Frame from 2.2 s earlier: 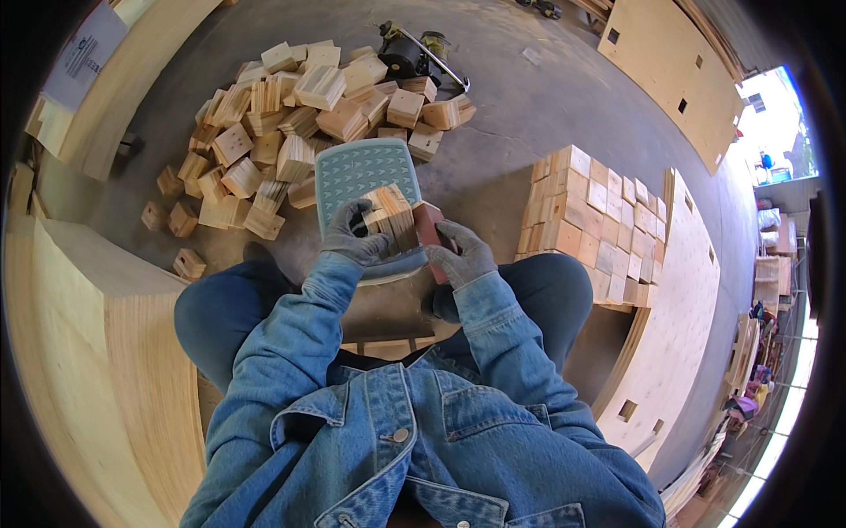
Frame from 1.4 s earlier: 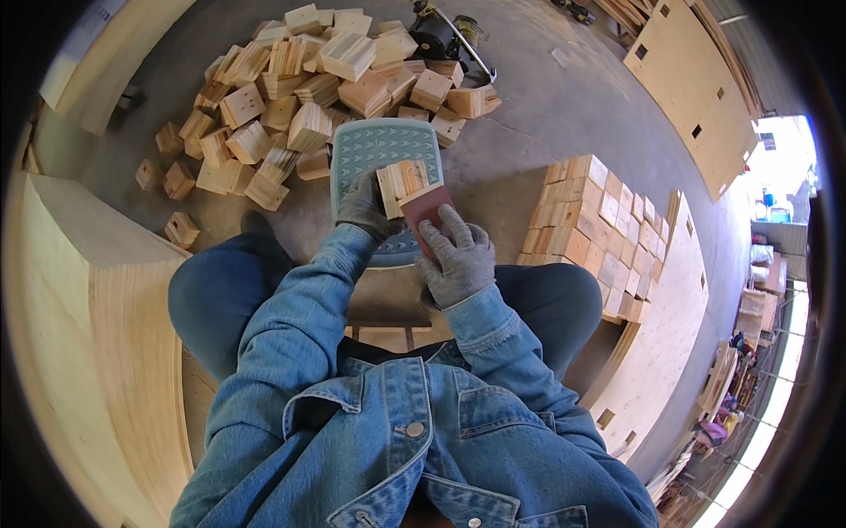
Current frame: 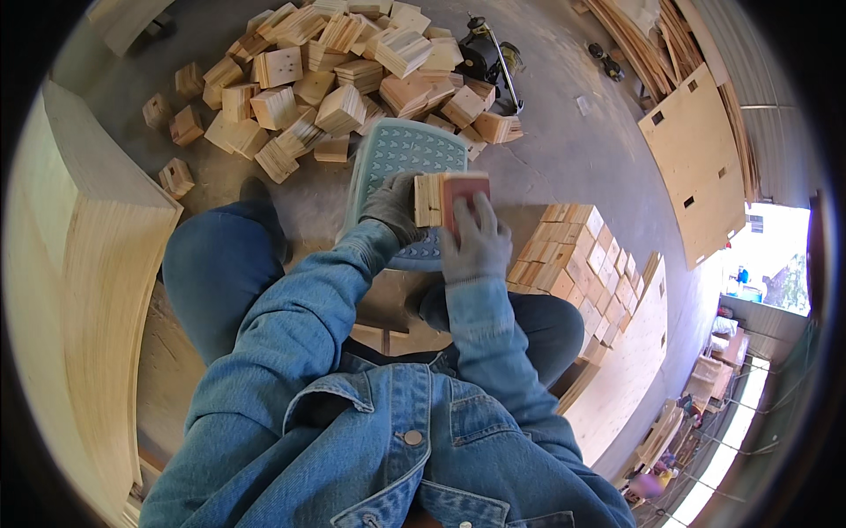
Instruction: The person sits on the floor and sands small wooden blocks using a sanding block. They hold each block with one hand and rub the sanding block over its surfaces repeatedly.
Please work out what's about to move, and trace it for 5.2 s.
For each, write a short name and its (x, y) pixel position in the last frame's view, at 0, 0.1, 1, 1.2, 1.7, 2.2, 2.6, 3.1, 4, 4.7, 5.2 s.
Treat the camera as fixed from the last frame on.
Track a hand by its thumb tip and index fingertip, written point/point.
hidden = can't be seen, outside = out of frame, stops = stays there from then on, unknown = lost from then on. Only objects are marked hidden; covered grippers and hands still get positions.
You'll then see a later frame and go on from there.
reddish-brown sanding block: (467, 203) (464, 223) (465, 239) (461, 194) (472, 217) (458, 147) (462, 205) (444, 156) (439, 157) (440, 232) (439, 164)
right hand: (445, 233)/(458, 203) (444, 255)/(457, 225) (448, 269)/(460, 239) (448, 225)/(457, 194) (452, 246)/(466, 215) (446, 180)/(453, 151) (446, 236)/(457, 203) (431, 194)/(440, 160) (422, 191)/(434, 159) (424, 265)/(431, 234) (422, 196)/(432, 164)

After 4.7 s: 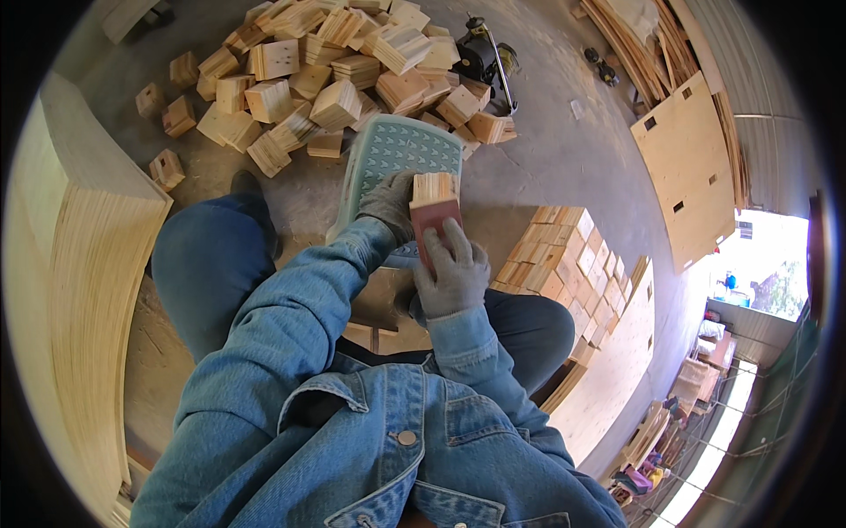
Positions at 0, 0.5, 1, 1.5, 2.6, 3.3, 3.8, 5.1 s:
laminated wooden block with a square hole: (435, 190) (417, 201) (413, 210) (416, 200) (435, 198) (434, 201) (434, 200) (425, 197)
reddish-brown sanding block: (438, 231) (440, 164) (432, 198) (440, 196) (468, 242) (473, 174) (471, 219) (461, 211)
left hand: (426, 221)/(418, 176) (422, 223)/(413, 172) (421, 220)/(414, 174) (426, 220)/(415, 176) (422, 226)/(412, 175) (425, 227)/(417, 175) (422, 228)/(414, 173) (415, 226)/(401, 170)
right hand: (420, 263)/(429, 233) (422, 195)/(433, 164) (419, 234)/(427, 203) (426, 231)/(436, 196) (444, 269)/(460, 239) (451, 205)/(467, 176) (452, 248)/(467, 219) (450, 233)/(467, 210)

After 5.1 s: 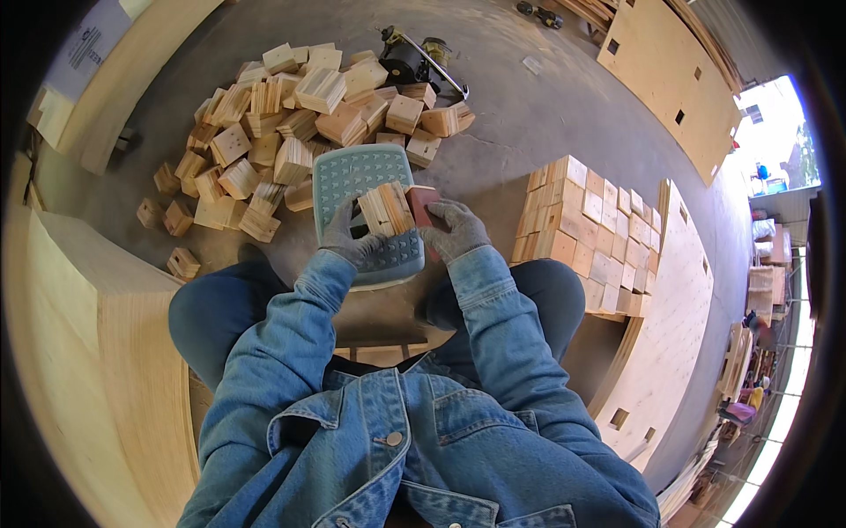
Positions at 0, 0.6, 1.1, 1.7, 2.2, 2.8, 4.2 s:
laminated wooden block with a square hole: (387, 210) (384, 204) (389, 206) (392, 206) (397, 203) (395, 204) (407, 205)
reddish-brown sanding block: (424, 209) (426, 213) (425, 219) (411, 172) (434, 216) (390, 138) (439, 229)
left hand: (386, 239)/(359, 194) (379, 240)/(350, 188) (389, 236)/(360, 180) (403, 236)/(377, 186) (399, 235)/(369, 184) (398, 233)/(373, 182) (401, 237)/(379, 186)
right hand: (421, 233)/(431, 206) (423, 241)/(434, 212) (415, 258)/(420, 224) (403, 207)/(405, 177) (422, 244)/(431, 217) (388, 163)/(386, 137) (429, 258)/(433, 230)

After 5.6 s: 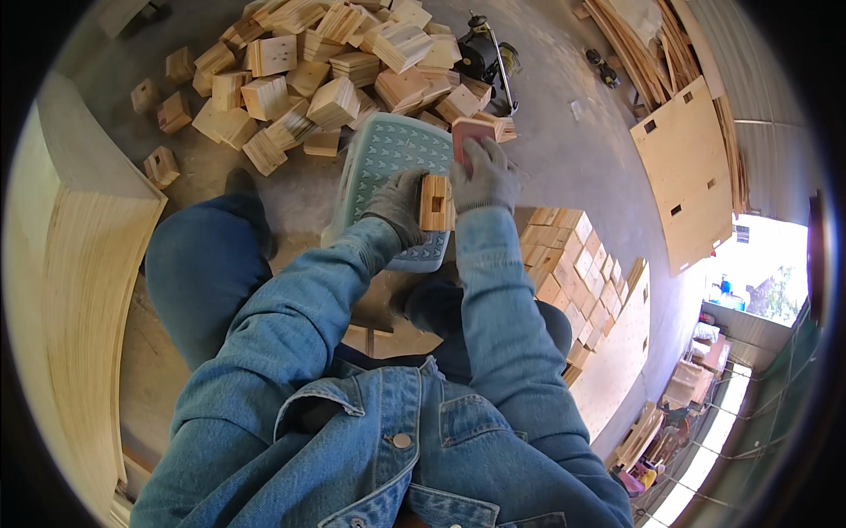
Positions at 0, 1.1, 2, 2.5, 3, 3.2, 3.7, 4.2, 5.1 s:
reddish-brown sanding block: (473, 144) (468, 160) (459, 261) (461, 202) (464, 188) (467, 245) (463, 141) (463, 244) (464, 240)
right hand: (455, 171)/(470, 145) (451, 187)/(464, 162) (441, 291)/(454, 262) (445, 231)/(459, 201) (445, 218)/(463, 190) (446, 270)/(460, 243) (451, 166)/(464, 142) (443, 272)/(458, 245) (443, 266)/(462, 240)

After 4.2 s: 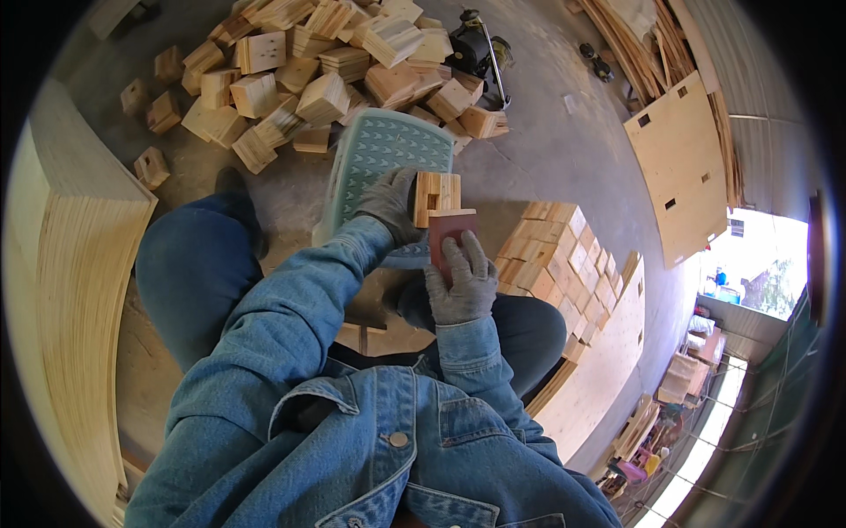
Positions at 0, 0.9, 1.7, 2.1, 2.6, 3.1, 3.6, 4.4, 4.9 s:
laminated wooden block with a square hole: (438, 197) (436, 196) (436, 184) (438, 178) (437, 181) (438, 193) (426, 184) (423, 211) (422, 209)
reddish-brown sanding block: (453, 240) (455, 237) (435, 219) (435, 210) (442, 219) (461, 141) (486, 241) (496, 233) (496, 227)
left hand: (424, 226)/(414, 170) (427, 223)/(416, 169) (423, 219)/(417, 170) (427, 215)/(416, 168) (434, 218)/(417, 163) (425, 217)/(418, 162) (405, 208)/(411, 152) (406, 247)/(407, 204) (414, 221)/(408, 198)
right hand: (433, 270)/(448, 242) (433, 263)/(452, 236) (417, 249)/(430, 218) (420, 245)/(429, 214) (428, 251)/(438, 221) (452, 162)/(466, 139) (477, 253)/(496, 235) (488, 245)/(508, 229) (485, 242)/(505, 226)

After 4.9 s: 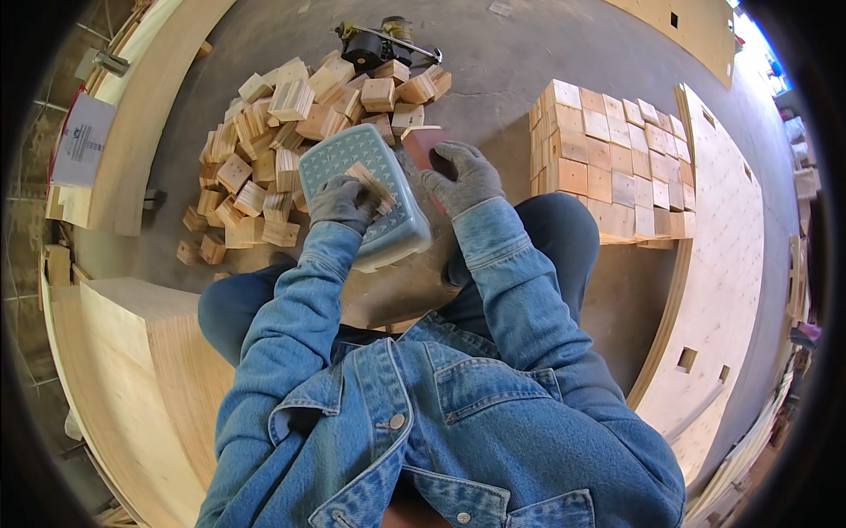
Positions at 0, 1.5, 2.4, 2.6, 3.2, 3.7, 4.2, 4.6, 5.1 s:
reddish-brown sanding block: (427, 158) (425, 167) (375, 185) (353, 144) (382, 203) (374, 167) (374, 155) (397, 177) (367, 148)
left hand: (376, 202)/(363, 189) (368, 267)/(358, 251) (394, 207)/(375, 182) (388, 198)/(376, 179) (397, 204)/(381, 183) (397, 202)/(382, 180) (389, 206)/(370, 183) stops
right hand: (424, 177)/(439, 150) (422, 185)/(434, 158) (382, 215)/(371, 189) (358, 172)/(352, 148) (385, 234)/(374, 207) (376, 198)/(369, 169) (379, 185)/(372, 159) (396, 207)/(392, 176) (374, 179)/(367, 153)

